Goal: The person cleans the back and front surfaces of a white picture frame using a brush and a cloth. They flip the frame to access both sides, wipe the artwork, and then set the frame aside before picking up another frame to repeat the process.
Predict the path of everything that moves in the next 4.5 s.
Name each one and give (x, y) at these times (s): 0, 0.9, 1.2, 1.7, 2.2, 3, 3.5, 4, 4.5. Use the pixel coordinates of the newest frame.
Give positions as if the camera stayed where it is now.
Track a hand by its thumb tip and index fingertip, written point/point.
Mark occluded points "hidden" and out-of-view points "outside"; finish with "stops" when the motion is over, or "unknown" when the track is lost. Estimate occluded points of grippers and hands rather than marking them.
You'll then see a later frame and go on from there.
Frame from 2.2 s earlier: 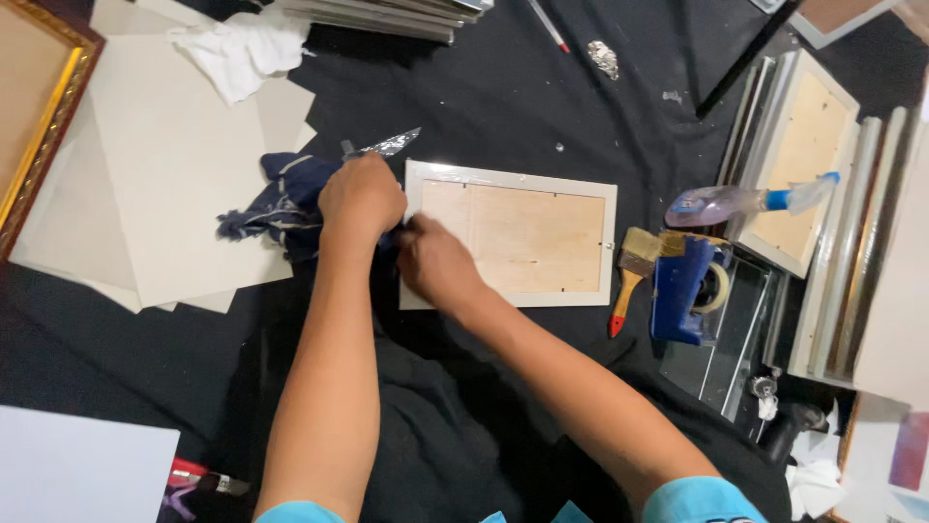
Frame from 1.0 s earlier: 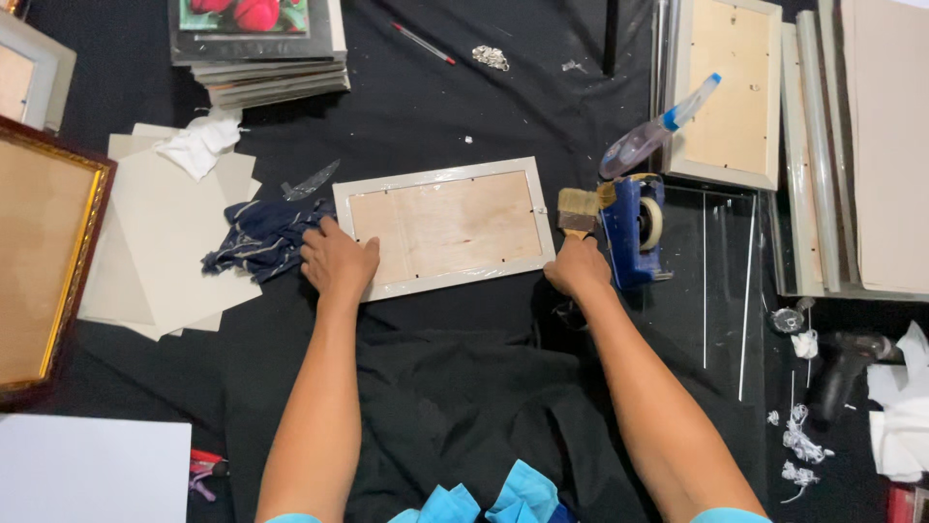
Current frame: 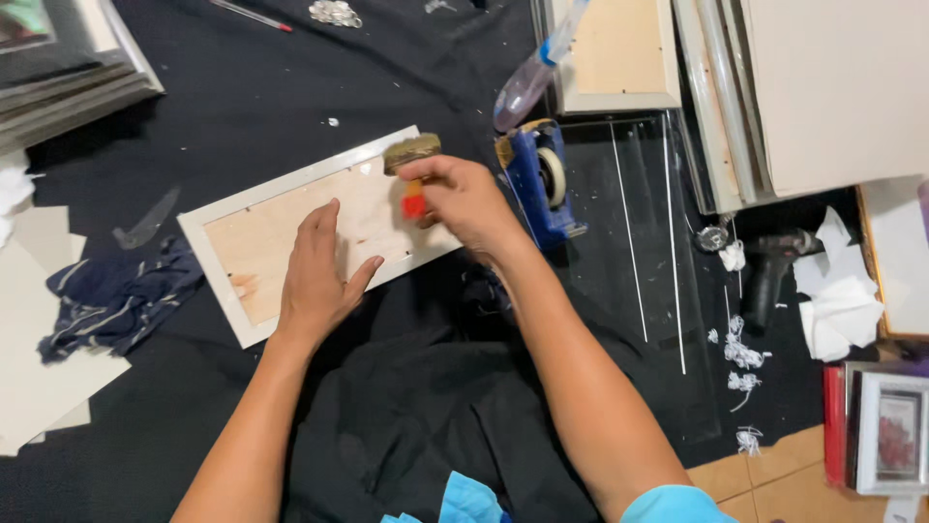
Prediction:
white picture frame with tulip print: (322, 235) (340, 227) (340, 227) (322, 233) (314, 232) (278, 247) (288, 240) stops
paintbrush with red-tipped handle: (412, 174) (390, 127) (414, 154) (399, 249) (182, 373) outside outside (147, 281) (205, 179)
left hand: (378, 256)/(335, 201) (390, 147)/(378, 145) (415, 178)/(399, 179) (234, 295)/(174, 264) (203, 255)/(168, 252) (154, 256)/(127, 251) (207, 259)/(154, 245) (206, 260)/(152, 244) (202, 258)/(146, 241)
right hand: (431, 197)/(400, 172) (477, 138)/(481, 131) (441, 193)/(458, 157) (420, 209)/(432, 222) (327, 273)/(338, 265) (155, 235)/(152, 247) (242, 225)/(232, 219) (388, 188)/(391, 188) (401, 106)/(408, 112)

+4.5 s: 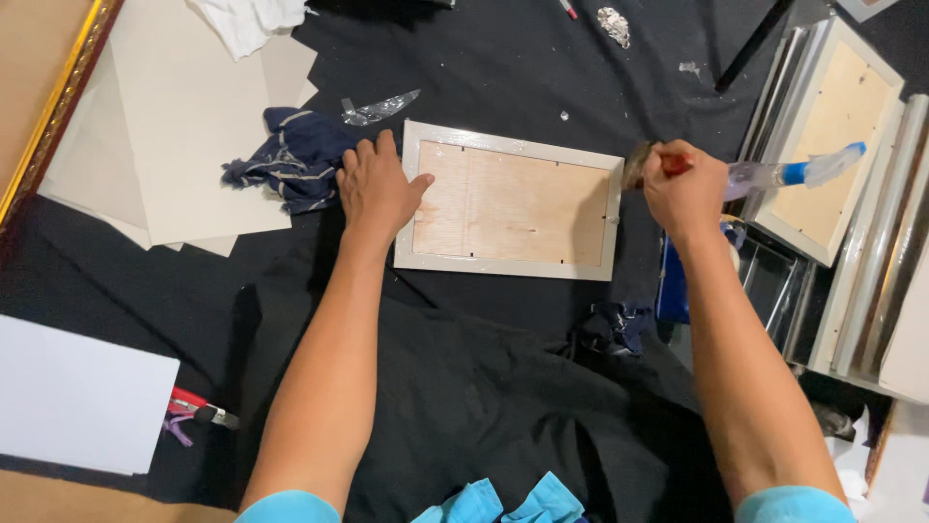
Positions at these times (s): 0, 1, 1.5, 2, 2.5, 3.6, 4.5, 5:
paintbrush with red-tipped handle: (653, 166) (744, 398) (829, 432) stops
left hand: (426, 177)/(384, 134) (442, 196)/(388, 174) (450, 204)/(389, 187) (430, 177)/(408, 189) (437, 175)/(427, 189) (435, 169)/(426, 182) (435, 170)/(427, 185) (438, 173)/(423, 189)
right hand: (657, 151)/(656, 159) (644, 285)/(666, 278) (608, 245)/(621, 240) (616, 240)/(616, 244) (631, 256)/(615, 250) (584, 232)/(592, 214) (612, 240)/(602, 230) (643, 220)/(610, 219)

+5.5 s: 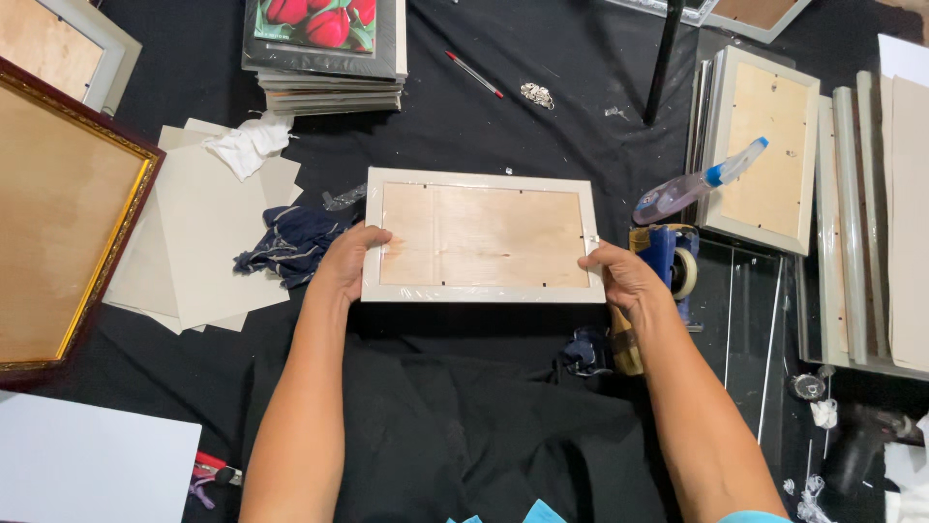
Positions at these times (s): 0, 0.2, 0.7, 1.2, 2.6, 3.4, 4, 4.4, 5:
white picture frame with tulip print: (482, 235) (490, 232) (494, 226) (510, 216) (472, 247) stops
paintbrush with red-tipped handle: (621, 333) (621, 333) (621, 333) (621, 333) (621, 333) (621, 333) (614, 351) (611, 360) outside
left hand: (395, 236)/(392, 224) (400, 235)/(398, 218) (376, 226)/(392, 210) (400, 217)/(393, 207) (402, 233)/(366, 254) (404, 239)/(368, 252) (404, 240)/(364, 246) (407, 267)/(368, 229) (411, 284)/(390, 238)
right hand: (578, 266)/(569, 239) (584, 247)/(580, 234) (599, 241)/(596, 213) (624, 216)/(602, 222) (544, 233)/(575, 242) (535, 243)/(573, 240) (538, 258)/(570, 241) (607, 301)/(621, 290) (502, 283)/(497, 281)

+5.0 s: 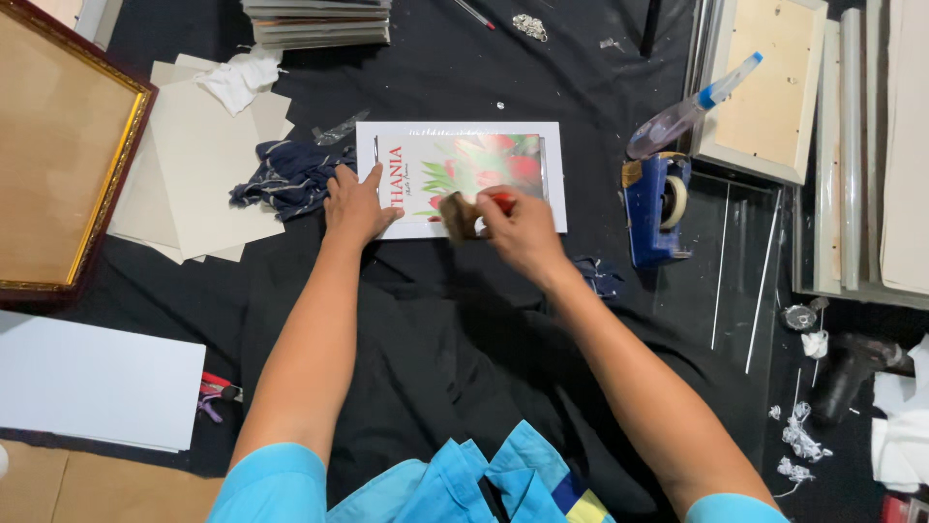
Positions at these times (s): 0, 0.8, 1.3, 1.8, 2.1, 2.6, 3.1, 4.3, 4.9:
paintbrush with red-tipped handle: (476, 209) (585, 192) (572, 165) (589, 146) (586, 129) (554, 147) (398, 130) (554, 220) (612, 189)
left hand: (399, 213)/(378, 168) (418, 215)/(401, 157) (486, 253)/(490, 213) (476, 249)/(487, 211) (477, 260)/(489, 213) (484, 266)/(492, 216) (482, 252)/(479, 209) (478, 216)/(481, 205) (467, 216)/(464, 199)
right hand: (483, 198)/(479, 199) (600, 171)/(600, 182) (573, 133)/(577, 143) (593, 112)/(589, 122) (593, 106)/(587, 111) (539, 121)/(543, 127) (362, 112)/(365, 115) (549, 192)/(546, 197) (602, 208)/(591, 191)

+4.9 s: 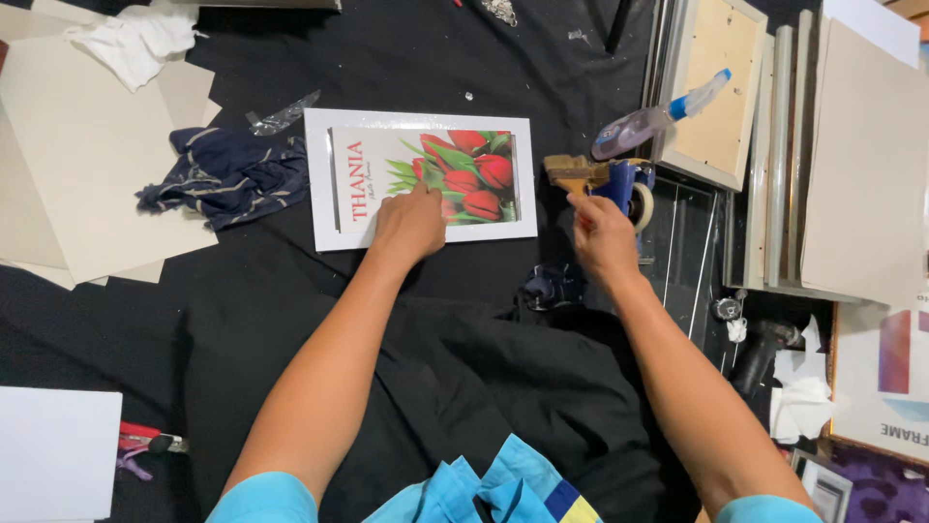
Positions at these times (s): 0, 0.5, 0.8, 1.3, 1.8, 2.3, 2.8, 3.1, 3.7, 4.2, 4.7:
paintbrush with red-tipped handle: (576, 187) (564, 201) stops
small dark blue cloth: (553, 288) (550, 290) (517, 279) (388, 253) (524, 238) (531, 213) (525, 178) (524, 155) (418, 121) (337, 113) (346, 146)
left hand: (440, 222)/(433, 201) (351, 175)/(318, 119) (369, 205)/(308, 140) (365, 210)/(318, 134) (350, 210)/(327, 137) (443, 249)/(447, 194) (437, 250)/(445, 196) (433, 251)/(445, 196) (425, 241)/(435, 194) (430, 215)/(425, 189) (435, 220)/(431, 194)
right hand: (578, 215)/(568, 198) (521, 304)/(540, 284) (501, 262)/(505, 252) (346, 294)/(333, 261) (513, 276)/(512, 230) (486, 231)/(523, 205) (491, 190)/(518, 168) (485, 158)/(520, 142) (369, 146)/(401, 123) (280, 150)/(318, 114) (343, 180)/(339, 118)

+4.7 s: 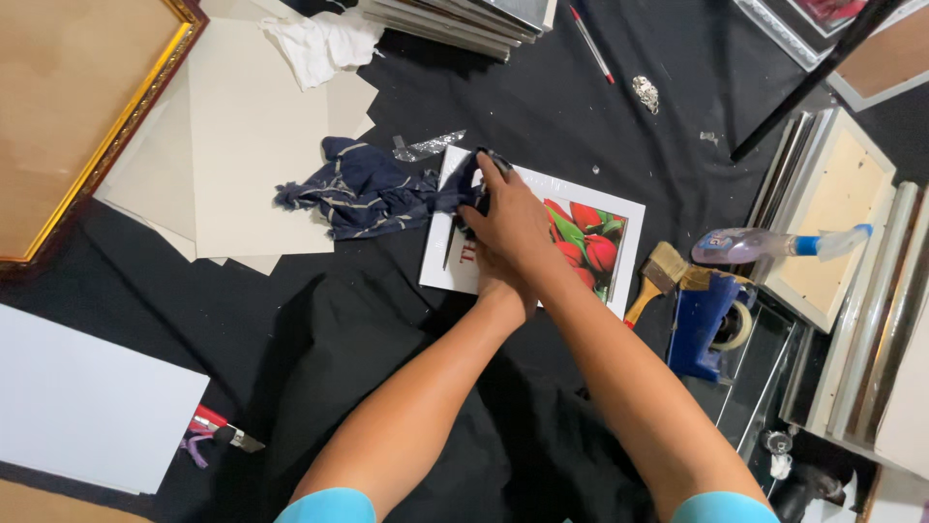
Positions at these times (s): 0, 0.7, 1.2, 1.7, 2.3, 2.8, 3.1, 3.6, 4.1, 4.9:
small dark blue cloth: (469, 179) (447, 192) (527, 203) (445, 255) (626, 293) (594, 192) (590, 232) (455, 229) (469, 200) (490, 154)
left hand: (534, 275)/(533, 245) (546, 264)/(540, 232) (559, 254)/(528, 225) (534, 263)/(526, 232) (529, 271)/(526, 231) (524, 275)/(530, 230) (526, 275)/(530, 230) (554, 268)/(525, 221) (552, 275)/(526, 225) (526, 276)/(511, 248)
right hand: (465, 215)/(480, 156) (456, 223)/(441, 207) (556, 227)/(546, 205) (440, 309)/(451, 287) (577, 315)/(617, 293) (564, 216)/(580, 188) (561, 256)/(582, 227) (439, 302)/(443, 266) (500, 322)/(499, 287) (478, 184)/(481, 149)

